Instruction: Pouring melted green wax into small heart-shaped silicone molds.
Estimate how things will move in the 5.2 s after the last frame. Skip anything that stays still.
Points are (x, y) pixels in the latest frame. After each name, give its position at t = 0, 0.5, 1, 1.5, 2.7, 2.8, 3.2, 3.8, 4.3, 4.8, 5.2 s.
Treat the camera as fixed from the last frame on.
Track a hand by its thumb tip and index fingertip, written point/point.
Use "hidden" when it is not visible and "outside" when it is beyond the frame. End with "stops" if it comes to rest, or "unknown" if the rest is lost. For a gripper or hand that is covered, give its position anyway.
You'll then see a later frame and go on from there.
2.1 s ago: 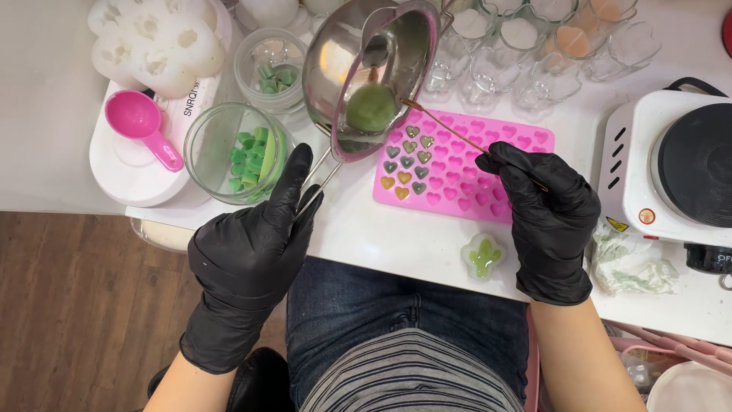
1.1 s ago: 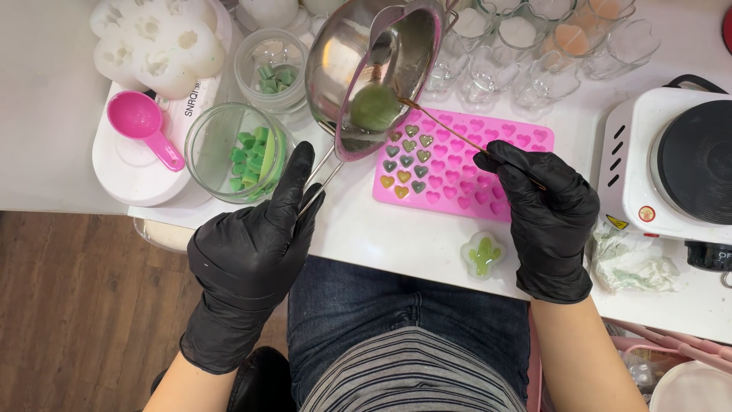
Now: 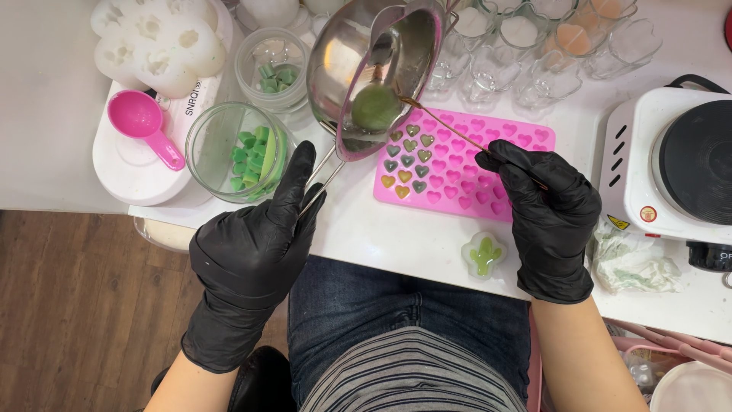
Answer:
stainless steel melting pot: (375, 76) (363, 71) (360, 70) (356, 69) (374, 61) (374, 61) (377, 64) (378, 63) (371, 60) (375, 59) (369, 55)
left hand: (308, 193)/(301, 149) (310, 190)/(297, 146) (308, 193)/(296, 147) (306, 191)/(293, 145) (314, 181)/(303, 138) (314, 181)/(304, 138) (314, 181)/(307, 139) (316, 182)/(308, 139) (316, 181)/(304, 135) stops
right hand: (503, 175)/(510, 154) (502, 176)/(509, 155) (502, 181)/(512, 164) (500, 185)/(513, 169) (500, 190)/(516, 176) stops

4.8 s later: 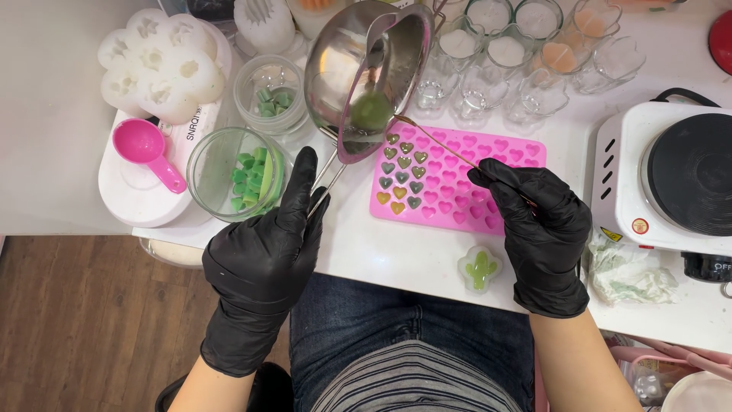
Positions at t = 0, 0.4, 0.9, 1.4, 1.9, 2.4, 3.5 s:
stainless steel melting pot: (368, 78) (363, 74) (373, 69) (393, 75) stops
left hand: (313, 195)/(303, 154) (315, 194)/(300, 152) (325, 190)/(312, 145) (330, 191)/(325, 148) stops
right hand: (496, 197)/(509, 181) (496, 198)/(510, 181) (501, 193)/(511, 174) (503, 189)/(514, 167) (504, 188)/(514, 164) stops

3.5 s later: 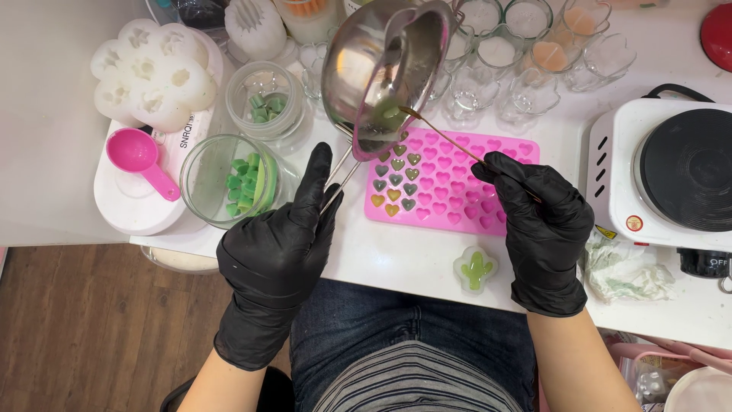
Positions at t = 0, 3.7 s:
stainless steel melting pot: (387, 74) outside
long gold spoon: (470, 154) outside
left hand: (327, 192)/(320, 149) (696, 289)/(713, 193)
right hand: (498, 188)/(505, 160) outside

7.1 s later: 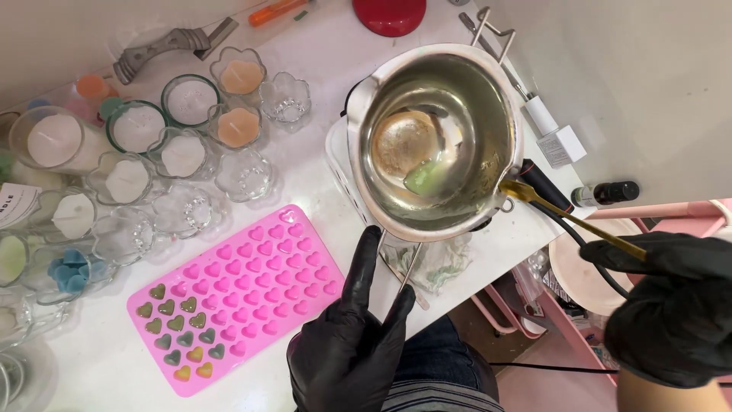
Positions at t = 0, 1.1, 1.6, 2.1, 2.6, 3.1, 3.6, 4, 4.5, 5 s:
stainless steel melting pot: (435, 142) (423, 134) (440, 138) (449, 142) (451, 145) (454, 150) (457, 148) (458, 148) stops
long gold spoon: (600, 233) (609, 235) (607, 221) (604, 199) (576, 236) (528, 248) (514, 257) (586, 189) (558, 228) (543, 241)
left hand: (409, 298)/(372, 235) (405, 296)/(362, 233) (413, 293)/(376, 239) (418, 293)/(382, 239) (421, 296)/(387, 241) (419, 291)/(391, 245) (420, 288)/(395, 242) (419, 290)/(394, 243) (424, 288)/(401, 240) (425, 284)/(402, 237)
right hand: (686, 256)/(651, 246) (657, 276)/(619, 255) unknown

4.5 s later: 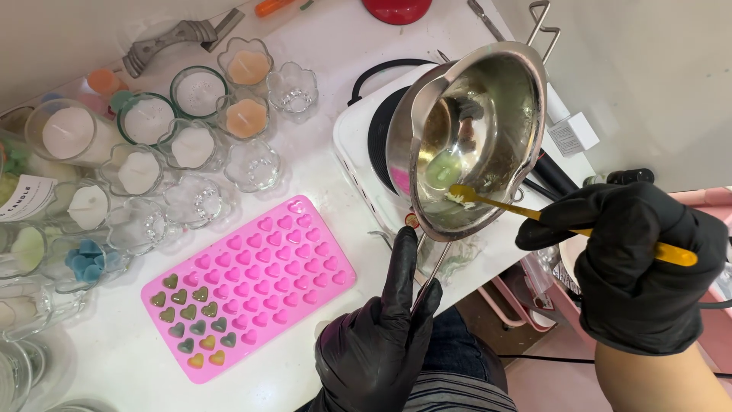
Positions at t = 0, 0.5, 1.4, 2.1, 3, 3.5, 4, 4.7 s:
long gold spoon: (566, 223) (550, 236) (557, 195) (529, 195) (545, 187) (608, 214) (598, 220) (582, 189)
left hand: (427, 285)/(403, 236) (428, 281)/(404, 233) (429, 278)/(402, 232) (429, 277)/(406, 227) (430, 277)/(408, 227) (433, 273)/(415, 226) stops
right hand: (624, 214)/(611, 246) (634, 213)/(571, 240) (646, 188)/(587, 201) (548, 217)/(554, 197) (563, 201)/(567, 183) (649, 216)/(638, 221) (642, 190)/(618, 206) (630, 182)/(611, 194)

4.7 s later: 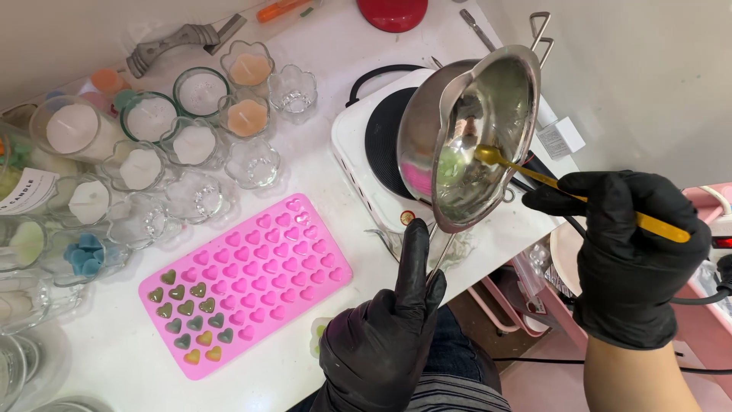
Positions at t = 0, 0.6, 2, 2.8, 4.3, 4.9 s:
stainless steel melting pot: (470, 137) (472, 137) (478, 134) (473, 139) (454, 156) (462, 154)
long gold spoon: (572, 190) (573, 203) (562, 207) (582, 189) (493, 247) (501, 230)
left hand: (428, 272)/(416, 227) (427, 269)/(415, 226) (429, 265)/(421, 224) (432, 271)/(417, 227) (396, 286)/(371, 232) (400, 280)/(377, 232)
right hand: (617, 183)/(600, 194) (624, 188)/(596, 196) (598, 188)/(581, 210) (564, 188)/(571, 186) (525, 270)/(510, 238) (546, 291)/(520, 254)

